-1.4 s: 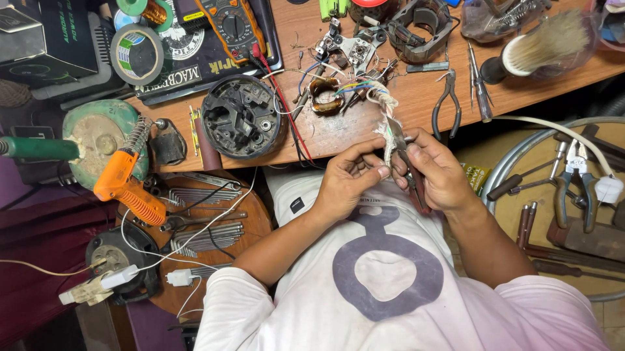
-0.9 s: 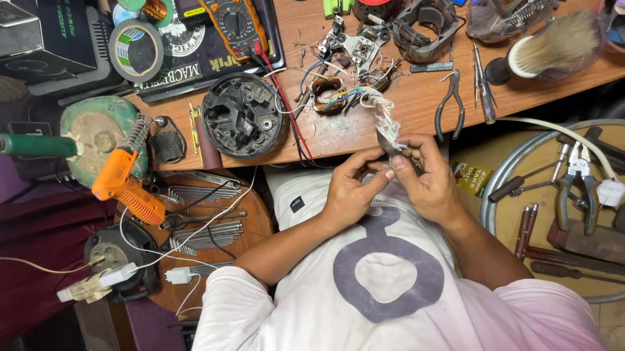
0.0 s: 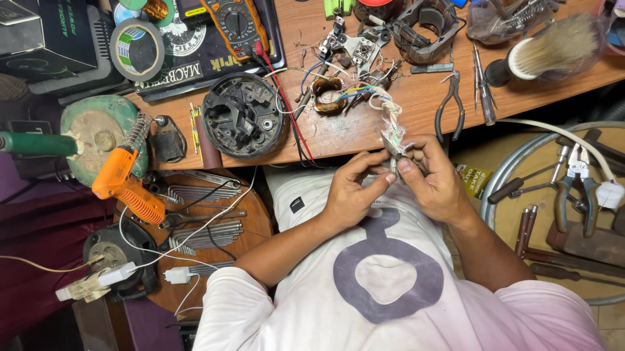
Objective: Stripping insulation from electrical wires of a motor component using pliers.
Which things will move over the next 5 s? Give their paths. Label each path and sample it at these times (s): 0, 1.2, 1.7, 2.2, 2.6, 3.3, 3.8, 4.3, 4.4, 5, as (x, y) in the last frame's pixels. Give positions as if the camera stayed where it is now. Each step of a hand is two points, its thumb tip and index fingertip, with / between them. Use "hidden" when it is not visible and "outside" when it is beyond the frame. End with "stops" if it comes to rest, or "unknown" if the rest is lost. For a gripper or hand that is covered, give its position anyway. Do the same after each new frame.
frayed white cable with colored wires: (393, 117) (414, 116) (400, 118) (392, 120) (379, 111) (396, 112) (388, 123) (402, 120) (395, 120) (410, 117)
folding knife with reddish-brown handles: (400, 158) (426, 151) (424, 153) (422, 153) (424, 152) (422, 147) (417, 152) (415, 151) (414, 150) (422, 147)
left hand: (394, 176)/(390, 152) (388, 154)/(389, 148) (382, 145)/(385, 145) (390, 150)/(384, 149) (364, 130)/(368, 138) (382, 147)/(380, 134) (378, 155)/(383, 157) (382, 151)/(379, 146) (376, 148)/(376, 145) (386, 156)/(385, 143)
right hand: (403, 160)/(398, 143) (398, 147)/(402, 145) (384, 154)/(394, 151) (393, 150)/(397, 153) (401, 151)/(400, 152) (393, 142)/(396, 144) (389, 159)/(391, 161) (392, 155)/(395, 157) (387, 156)/(390, 159) (398, 151)/(399, 152)

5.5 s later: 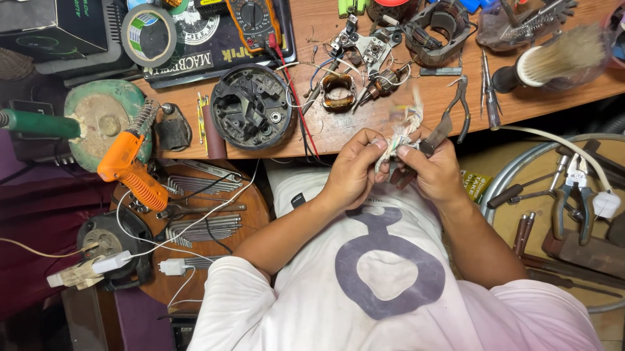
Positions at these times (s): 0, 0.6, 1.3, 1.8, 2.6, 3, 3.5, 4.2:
frayed white cable with colored wires: (412, 123) (405, 125) (396, 123) (417, 120) (437, 122) (439, 119) (442, 121) (444, 117)
folding knife with reddish-brown handles: (428, 146) (429, 150) (434, 153) (441, 144) (456, 142) stops
left hand: (385, 143)/(387, 144) (384, 142)/(387, 141) (374, 131)/(376, 134) (393, 134)/(394, 138) (398, 154)/(397, 156) (393, 159)/(385, 153) (391, 156)/(391, 153) (400, 164)/(400, 159)
right hand: (398, 149)/(401, 149) (397, 147)/(402, 151) (409, 153)/(404, 152) (411, 137)/(416, 135) (426, 133)/(425, 135) (430, 136)/(421, 131) (439, 133)/(426, 130) (417, 144)/(425, 128)

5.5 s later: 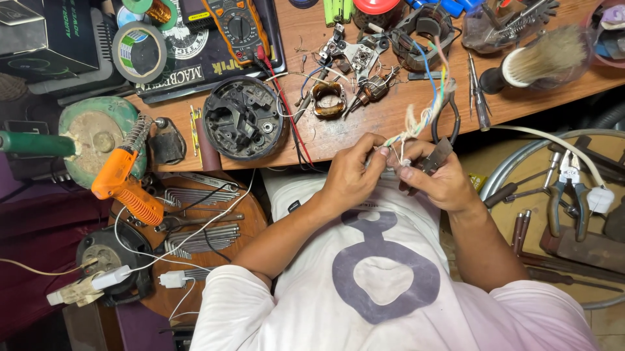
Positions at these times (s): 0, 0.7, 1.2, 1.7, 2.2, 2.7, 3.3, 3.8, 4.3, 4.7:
frayed white cable with colored wires: (424, 119) (395, 124) (393, 125) (408, 124) (448, 114) (425, 116) (430, 118) (428, 118) (423, 125) (406, 117)
folding knife with reddish-brown handles: (431, 164) (427, 208) (458, 154) (428, 150) (456, 139) (435, 149) (442, 141) (435, 149) (431, 163) (395, 170)
left hand: (386, 149)/(392, 149) (380, 144)/(383, 150) (374, 150)/(387, 146) (390, 165)/(392, 162) (372, 169)/(372, 169) (396, 161)/(397, 145) (391, 173)/(396, 171) (381, 162)/(389, 170) (376, 169)/(391, 160) (379, 167)/(388, 149)
right hand: (397, 174)/(399, 169) (398, 229)/(386, 222) (428, 152)/(431, 136) (390, 150)/(394, 154) (433, 128)/(425, 139) (402, 142)/(403, 149) (413, 129)/(409, 140) (408, 135)/(407, 150) (447, 139)/(405, 137) (400, 173)/(402, 164)

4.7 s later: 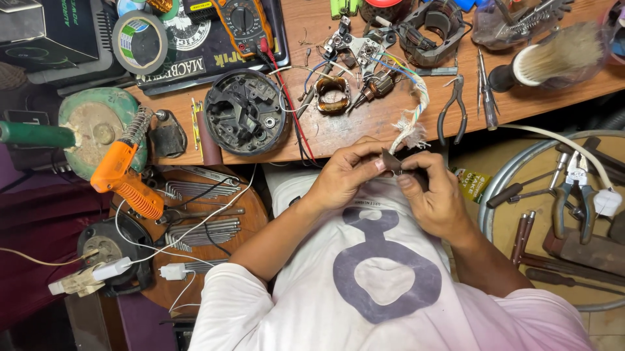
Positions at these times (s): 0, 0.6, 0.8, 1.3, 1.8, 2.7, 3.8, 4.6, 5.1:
frayed white cable with colored wires: (415, 115) (401, 112) (397, 112) (392, 115) (390, 116) (385, 115) (386, 115) (400, 114) (396, 115)
right hand: (407, 173)/(409, 163) (405, 171)/(400, 146) (408, 171)/(401, 147) (402, 168)/(397, 149) (410, 160)/(397, 153) (398, 169)/(388, 149) (398, 167)/(390, 152) (402, 172)/(394, 150) (402, 164)/(396, 151)

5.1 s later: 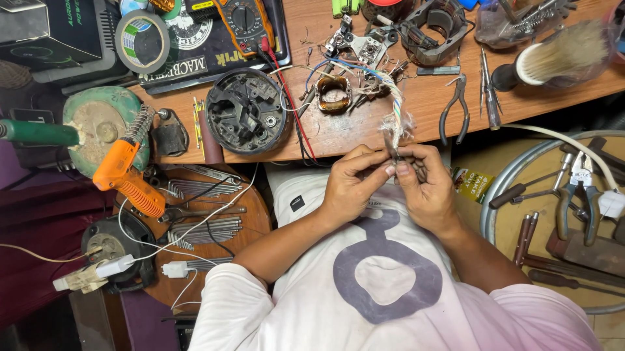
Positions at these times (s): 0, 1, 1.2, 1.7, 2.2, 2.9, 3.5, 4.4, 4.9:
left hand: (392, 169)/(393, 153) (394, 170)/(392, 155) (390, 169)/(390, 156) (385, 168)/(386, 149) (395, 175)/(395, 161) (390, 169)/(391, 155) (397, 172)/(400, 164) (389, 166)/(389, 145) (393, 166)/(390, 146)

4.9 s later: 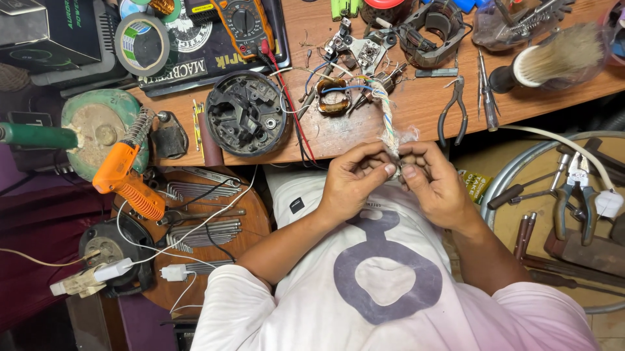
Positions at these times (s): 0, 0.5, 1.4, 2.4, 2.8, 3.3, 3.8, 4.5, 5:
frayed white cable with colored wires: (387, 117) (388, 118) (386, 116) (390, 118) (392, 118) (396, 122) (391, 123) (400, 118) (400, 115)
folding knife with reddish-brown handles: (401, 167) (397, 163) (396, 161) (397, 162) (405, 164) (435, 159) (426, 158) (427, 167) (404, 164)
left hand: (392, 168)/(390, 147) (393, 171)/(392, 156) (391, 168)/(388, 149) (391, 171)/(391, 160) (401, 170)/(398, 150) (396, 171)/(394, 152) (386, 154)/(392, 154) (391, 168)/(391, 146) (386, 166)/(386, 144)
right hand: (408, 166)/(398, 151) (398, 168)/(398, 152) (399, 166)/(395, 148) (399, 167)/(399, 155) (414, 155)/(396, 157) (404, 156)/(406, 152) (404, 156)/(401, 156) (438, 150)/(408, 123) (404, 169)/(409, 144)

